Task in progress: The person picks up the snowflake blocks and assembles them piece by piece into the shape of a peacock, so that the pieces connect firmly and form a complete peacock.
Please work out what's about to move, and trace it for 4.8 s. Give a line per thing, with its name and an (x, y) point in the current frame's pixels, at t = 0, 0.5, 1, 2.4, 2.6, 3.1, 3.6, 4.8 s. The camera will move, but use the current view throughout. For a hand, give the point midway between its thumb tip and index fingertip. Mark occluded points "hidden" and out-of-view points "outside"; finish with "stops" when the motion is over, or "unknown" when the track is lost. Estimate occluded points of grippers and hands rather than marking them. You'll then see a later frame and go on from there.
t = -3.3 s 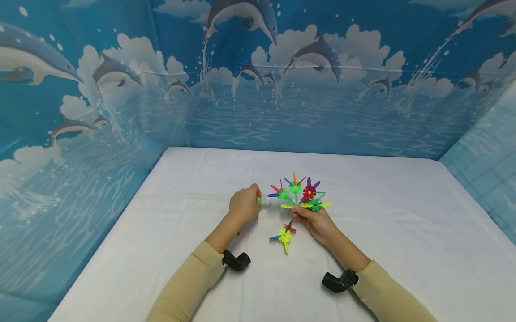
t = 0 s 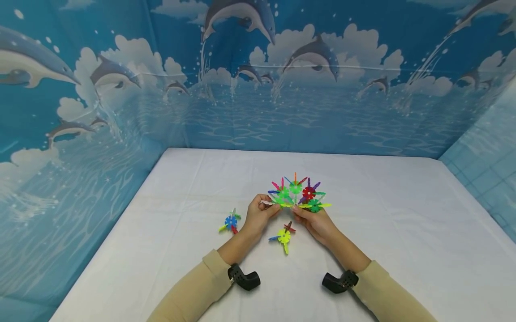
fan-shaped multicolored snowflake block assembly: (302, 193) (304, 193) (300, 192) (280, 200) (280, 201) (281, 207) (282, 213) (292, 215)
yellow-centered snowflake block cluster: (285, 236) (285, 236) (285, 236) (304, 219) (302, 215) (298, 219) (300, 224) (307, 226)
left hand: (284, 204) (280, 200) (301, 196) (282, 199) (283, 201) (287, 204) (286, 208) (283, 210)

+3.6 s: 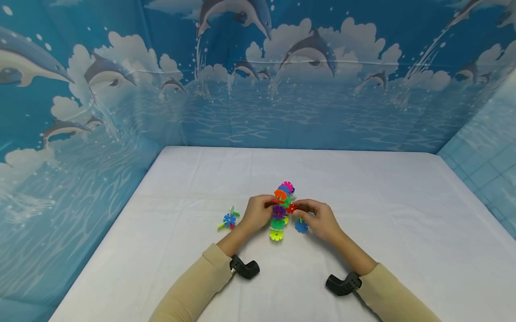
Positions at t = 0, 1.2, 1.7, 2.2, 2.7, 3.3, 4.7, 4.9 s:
fan-shaped multicolored snowflake block assembly: (281, 209) (291, 212) (292, 211) (292, 212) (293, 212) (293, 213) (294, 199) (295, 199)
blue-centered snowflake block cluster: (230, 219) (230, 219) (230, 219) (247, 219) (267, 219) (270, 219) (282, 215) (284, 215)
left hand: (285, 205) (281, 207) (246, 207) (264, 213) (283, 210) (285, 212) (294, 207) (295, 206)
right hand: (301, 208) (305, 207) (305, 207) (305, 207) (305, 208) (304, 209) (307, 195) (306, 193)

